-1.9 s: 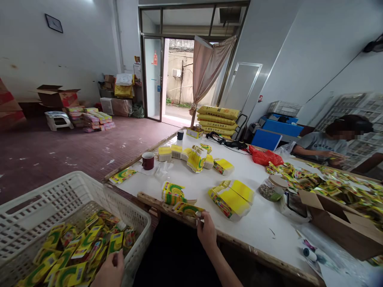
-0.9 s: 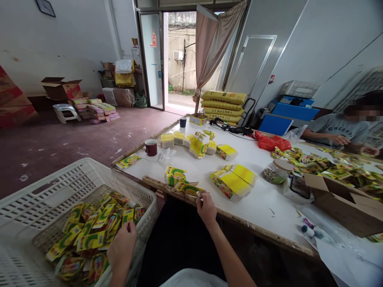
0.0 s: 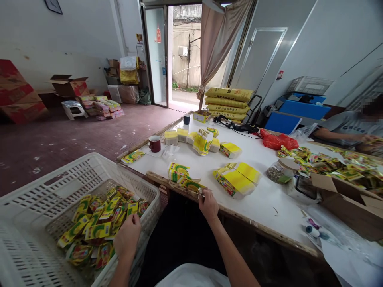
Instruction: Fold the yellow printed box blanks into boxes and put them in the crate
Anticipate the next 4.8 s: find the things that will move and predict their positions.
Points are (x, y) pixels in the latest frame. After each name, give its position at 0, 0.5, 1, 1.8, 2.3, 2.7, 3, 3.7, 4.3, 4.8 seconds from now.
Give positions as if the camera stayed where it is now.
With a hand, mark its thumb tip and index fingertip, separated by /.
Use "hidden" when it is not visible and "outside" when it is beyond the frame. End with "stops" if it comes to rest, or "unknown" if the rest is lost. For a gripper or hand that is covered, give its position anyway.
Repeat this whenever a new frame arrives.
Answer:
yellow printed box blank: (194, 186) (194, 185) (194, 185) (204, 180) (168, 201) (169, 200) (166, 202) (159, 200) (161, 201) (162, 201)
left hand: (136, 214)/(137, 219) (136, 214)/(137, 220) (136, 214)/(137, 221) (145, 207)/(135, 207) (162, 200)/(166, 193) (162, 195)/(168, 191) (162, 199)/(166, 193) (160, 192)/(166, 197) (159, 195)/(165, 196) (164, 197)/(163, 196)
right hand: (202, 194)/(200, 194) (202, 194)/(200, 193) (202, 194)/(201, 196) (207, 190)/(208, 188) (184, 212)/(182, 205) (181, 212)/(182, 206) (178, 214)/(179, 208) (171, 213)/(174, 207) (174, 214)/(177, 208) (169, 217)/(174, 209)

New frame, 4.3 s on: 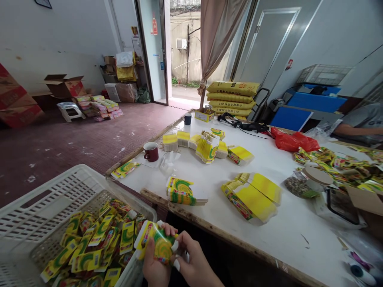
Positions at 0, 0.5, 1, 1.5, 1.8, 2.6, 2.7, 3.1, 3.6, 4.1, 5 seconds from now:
yellow printed box blank: (157, 242) (158, 240) (155, 244) (156, 248) (155, 244) (157, 241) (160, 242) (174, 235) (177, 227) (176, 232) (180, 229)
left hand: (153, 235)/(163, 232) (161, 235)/(161, 229) (155, 232)/(158, 232) (146, 239)/(157, 233) (144, 238)/(157, 232) (136, 240)/(157, 234) (137, 245)/(160, 230) (166, 230)/(167, 226) (173, 227)/(177, 225) (168, 227)/(170, 224) (146, 229)/(145, 229)
right hand: (174, 263)/(178, 253) (167, 267)/(174, 252) (170, 276)/(169, 255) (164, 279)/(167, 259) (165, 275)/(169, 261) (174, 274)/(172, 260) (171, 273)/(174, 255) (182, 241)/(184, 242) (185, 233)/(188, 235) (182, 239)/(186, 241) (190, 235)/(188, 237)

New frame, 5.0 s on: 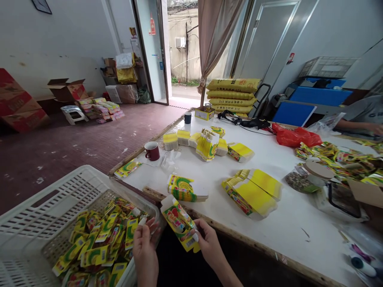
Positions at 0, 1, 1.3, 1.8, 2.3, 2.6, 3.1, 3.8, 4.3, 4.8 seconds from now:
yellow printed box blank: (181, 224) (187, 220) (189, 218) (181, 236) (183, 239) (185, 240) (184, 236) (187, 247) (179, 238) (181, 238)
left hand: (148, 224)/(147, 224) (146, 225)/(141, 226) (158, 234)/(153, 225) (179, 237)/(183, 227) (177, 250)/(177, 226) (176, 248)/(175, 228) (177, 245)/(174, 225) (182, 262)/(182, 233) (183, 251)/(172, 228) (188, 247)/(176, 231)
right hand: (191, 229)/(189, 232) (201, 218)/(193, 214) (203, 218)/(195, 215) (187, 243)/(185, 247) (197, 236)/(190, 255) (184, 236)/(183, 252) (185, 240)/(185, 245) (196, 258)/(192, 248) (185, 238)/(182, 236) (194, 235)/(185, 238)

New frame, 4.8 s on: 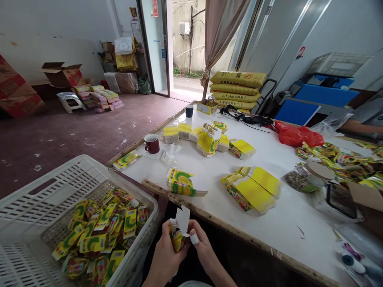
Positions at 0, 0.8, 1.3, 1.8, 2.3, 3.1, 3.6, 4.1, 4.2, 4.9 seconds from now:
yellow printed box blank: (179, 230) (189, 234) (180, 237) (180, 237) (130, 211) (137, 220) stops
yellow printed box blank: (182, 179) (182, 179) (182, 179) (182, 179) (182, 179) (182, 179) (150, 223) (165, 225) (162, 245) (178, 220)
left hand: (186, 239)/(174, 224) (188, 253)/(186, 227) (180, 246)/(179, 225) (181, 248)/(176, 218) (148, 220)/(121, 202) (171, 226)/(161, 212) (139, 219)/(155, 216) (141, 220)/(150, 205) (147, 230)/(152, 204) (184, 236)/(173, 217)
right hand: (192, 229)/(183, 230) (186, 232)/(181, 220) (183, 242)/(178, 216) (187, 245)/(177, 237) (189, 194)/(189, 188) (190, 187)/(190, 181) (156, 256)/(163, 232) (187, 223)/(176, 225) (186, 227)/(173, 236) (190, 224)/(182, 222)

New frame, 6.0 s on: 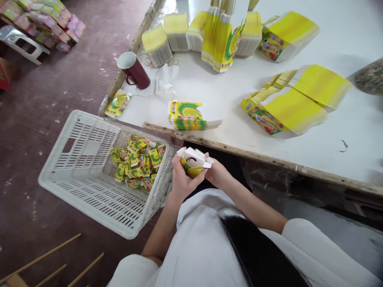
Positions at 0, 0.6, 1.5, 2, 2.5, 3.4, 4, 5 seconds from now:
yellow printed box blank: (193, 162) (195, 163) (193, 157) (142, 164) (148, 167) stops
yellow printed box blank: (187, 112) (187, 112) (187, 112) (187, 112) (186, 112) (163, 167) (179, 162) (185, 160)
left hand: (204, 170)/(183, 152) (204, 174)/(191, 153) (194, 166)/(187, 149) (155, 168)/(138, 157) (191, 167)/(187, 155) (147, 169)/(173, 155) (172, 161)/(174, 159) (194, 171)/(177, 156)
right hand: (202, 155)/(192, 160) (195, 167)/(186, 151) (199, 163)/(191, 149) (199, 122)/(199, 114) (198, 120)/(200, 112) (179, 178)/(183, 173) (191, 163)/(190, 163) (194, 163)/(199, 159)

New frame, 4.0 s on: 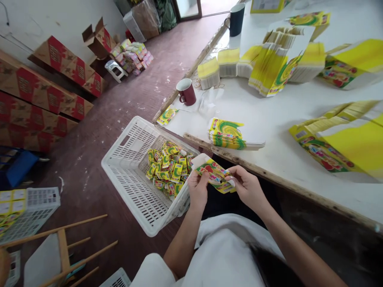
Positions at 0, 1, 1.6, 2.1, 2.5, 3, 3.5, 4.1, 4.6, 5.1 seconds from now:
yellow printed box blank: (214, 174) (220, 174) (225, 176) (230, 175) (228, 175) (224, 174) (224, 180) (226, 180) (223, 182) (225, 179)
left hand: (208, 171)/(208, 169) (226, 187)/(210, 167) (229, 189)/(211, 167) (216, 177)/(223, 169) (215, 176)/(222, 168) (223, 183)/(211, 162) (230, 193)/(216, 168) (228, 192)/(222, 172) (225, 191)/(218, 173) (227, 192)/(221, 172)
right hand: (225, 178)/(224, 178) (230, 179)/(235, 176) (246, 175)/(234, 180) (230, 180)/(230, 179) (231, 177)/(230, 176) (230, 179)/(231, 186) (232, 176)/(223, 164) (223, 182)/(217, 167) (230, 186)/(221, 174) (231, 190)/(223, 184)

